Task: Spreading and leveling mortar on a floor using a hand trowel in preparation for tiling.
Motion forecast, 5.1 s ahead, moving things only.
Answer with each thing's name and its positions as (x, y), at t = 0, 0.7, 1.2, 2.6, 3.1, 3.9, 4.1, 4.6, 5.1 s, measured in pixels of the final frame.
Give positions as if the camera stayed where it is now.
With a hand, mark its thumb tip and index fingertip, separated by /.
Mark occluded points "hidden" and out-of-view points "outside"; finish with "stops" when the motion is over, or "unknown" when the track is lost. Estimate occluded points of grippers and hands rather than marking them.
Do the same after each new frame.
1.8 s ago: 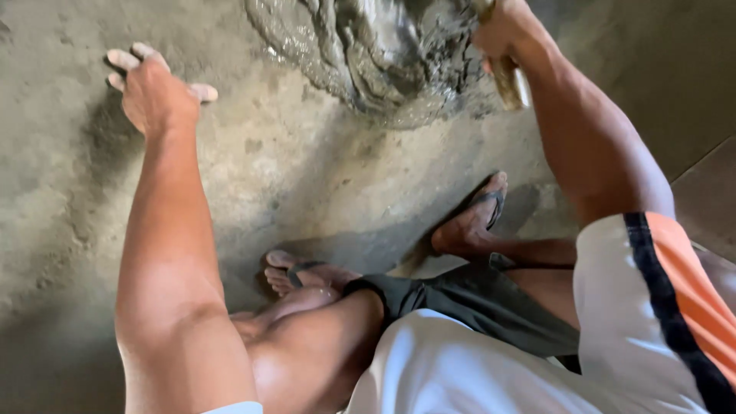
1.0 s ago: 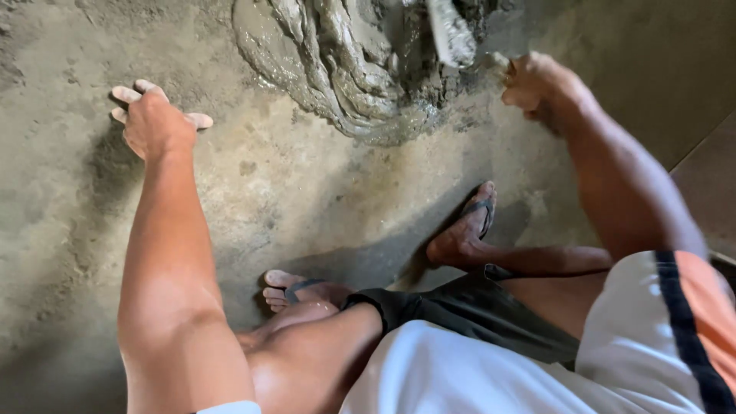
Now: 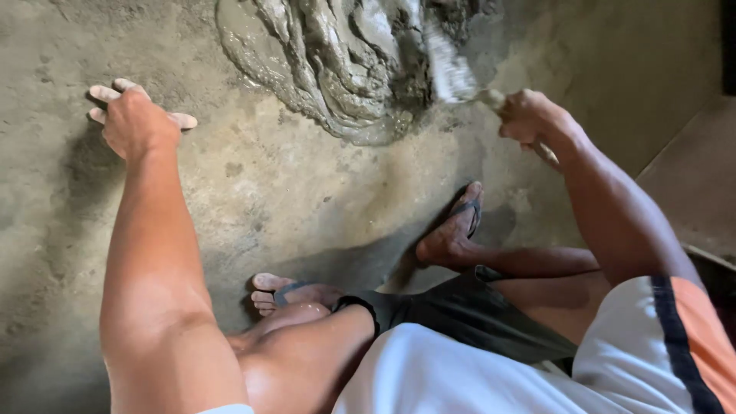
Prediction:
hand trowel with wooden handle: (481, 94) (405, 77) (522, 58) (398, 53) (498, 73) (417, 87) (460, 66) (382, 97) (467, 77)
left hand: (168, 120)/(135, 101) (191, 123)/(114, 79) (190, 124)/(117, 84) (176, 119)/(133, 94) (190, 126)/(125, 91) (186, 122)/(115, 85) (189, 126)/(115, 85) (190, 127)/(116, 87) (178, 127)/(134, 102)
right hand: (502, 130)/(505, 126) (436, 99)/(431, 96) (546, 101)/(553, 92) (428, 60)/(409, 55) (518, 95)/(518, 96) (427, 120)/(437, 103) (470, 91)/(483, 96) (398, 109)/(393, 127) (478, 93)/(483, 101)

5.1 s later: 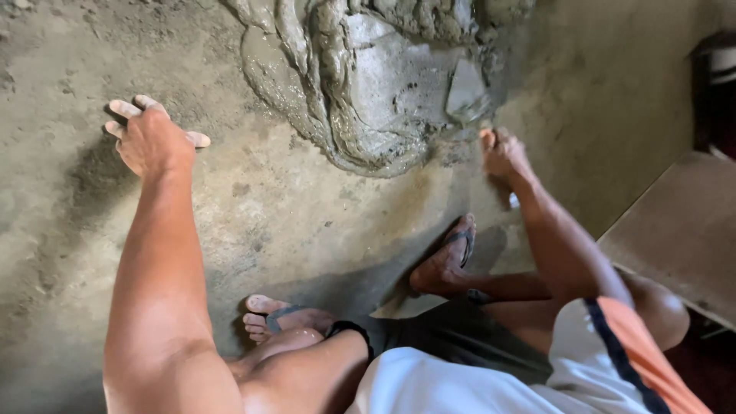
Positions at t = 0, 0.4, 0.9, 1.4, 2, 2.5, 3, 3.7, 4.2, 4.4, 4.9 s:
hand trowel with wooden handle: (475, 113) (405, 135) (510, 100) (450, 118) (477, 147) (456, 134) (455, 133) (436, 108) (451, 101) (456, 110) (507, 112)
left hand: (192, 139)/(151, 113) (197, 141)/(145, 105) (178, 137)/(139, 101) (201, 143)/(142, 108) (204, 139)/(137, 97) (198, 139)/(145, 104) (179, 140)/(151, 115) (196, 142)/(144, 109) (197, 142)/(143, 107) (179, 135)/(149, 112) (185, 134)/(142, 107)
right hand: (485, 129)/(488, 136) (427, 153)/(436, 161) (517, 129)/(526, 138) (456, 169)/(466, 133) (453, 192)/(472, 162) (454, 195)/(461, 154) (427, 180)/(451, 150) (433, 163)/(453, 125) (446, 155)/(462, 120) (450, 159)/(469, 126) (478, 149)/(490, 146)

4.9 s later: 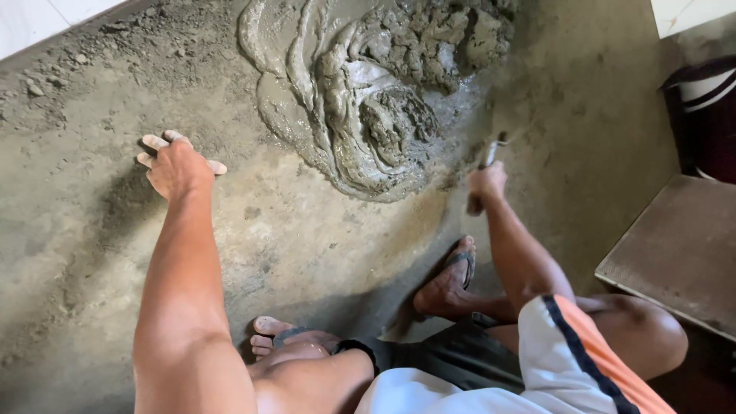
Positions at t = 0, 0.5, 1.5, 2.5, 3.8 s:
hand trowel with wooden handle: (495, 140) (421, 161) (396, 116) (445, 115) (437, 137)
right hand: (471, 174)/(482, 172) (416, 221)/(429, 211) (394, 179)/(409, 163) (465, 142)/(464, 134) (449, 148)/(450, 139)

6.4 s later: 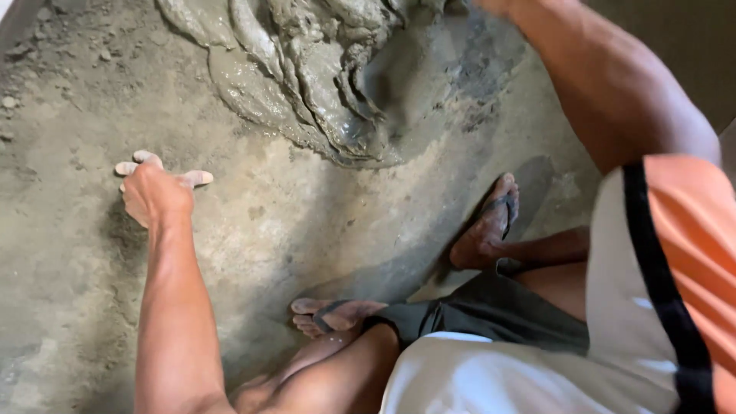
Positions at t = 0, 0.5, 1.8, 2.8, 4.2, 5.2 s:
hand trowel with wooden handle: hidden (467, 64) (441, 24) outside (445, 48) (525, 19)
left hand: (189, 177)/(159, 170) (185, 186)/(149, 174) (169, 180)/(158, 179) (170, 182)/(163, 182) (172, 182)/(160, 179) (188, 183)/(156, 178)

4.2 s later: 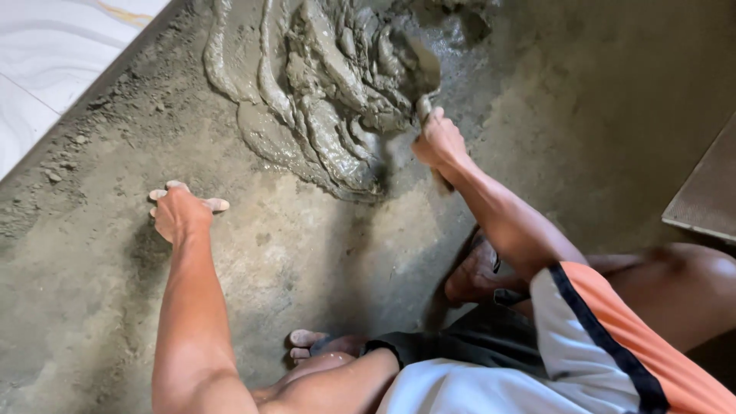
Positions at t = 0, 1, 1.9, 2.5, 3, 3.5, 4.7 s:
hand trowel with wooden handle: (424, 94) (484, 71) (412, 106) (417, 108) (440, 83) (407, 127) (452, 44)
left hand: (197, 201)/(187, 199) (210, 203)/(184, 198) (208, 203)/(182, 200) (195, 203)/(188, 200) (213, 205)/(187, 201) (200, 200)/(183, 192) (197, 203)/(186, 198)
right hand: (427, 140)/(439, 122) (498, 69)/(515, 99) (428, 110)/(453, 113) (435, 102)/(430, 128) (452, 89)/(479, 102) (420, 122)/(435, 163) (465, 52)/(498, 66)

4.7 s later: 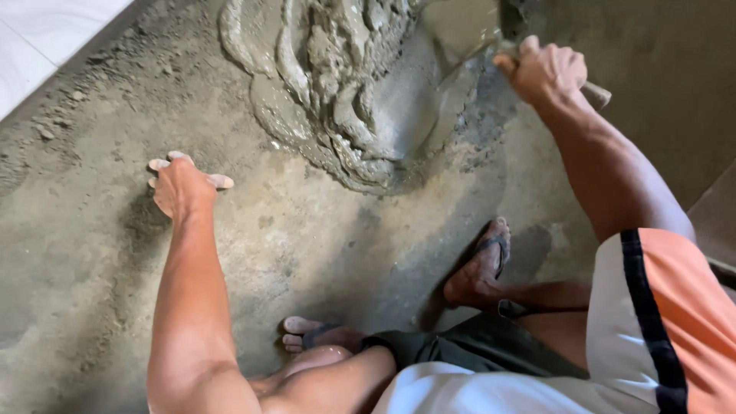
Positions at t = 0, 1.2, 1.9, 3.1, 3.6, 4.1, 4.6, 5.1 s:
hand trowel with wooden handle: (485, 41) (434, 12) (372, 36) (382, 49) (426, 146) (387, 157) (434, 97) (414, 202)
left hand: (197, 178)/(185, 172) (195, 174)/(193, 174) (206, 178)/(177, 161) (194, 177)/(189, 169) (195, 178)/(172, 163) (189, 176)/(175, 161) (204, 184)/(192, 179) (224, 183)/(179, 165)
right hand: (498, 52)/(530, 71) (442, 14)/(442, 59) (387, 62)/(419, 85) (395, 54)/(420, 74) (446, 164)/(467, 170) (410, 187)/(405, 167) (446, 116)/(445, 123) (441, 238)/(436, 210)

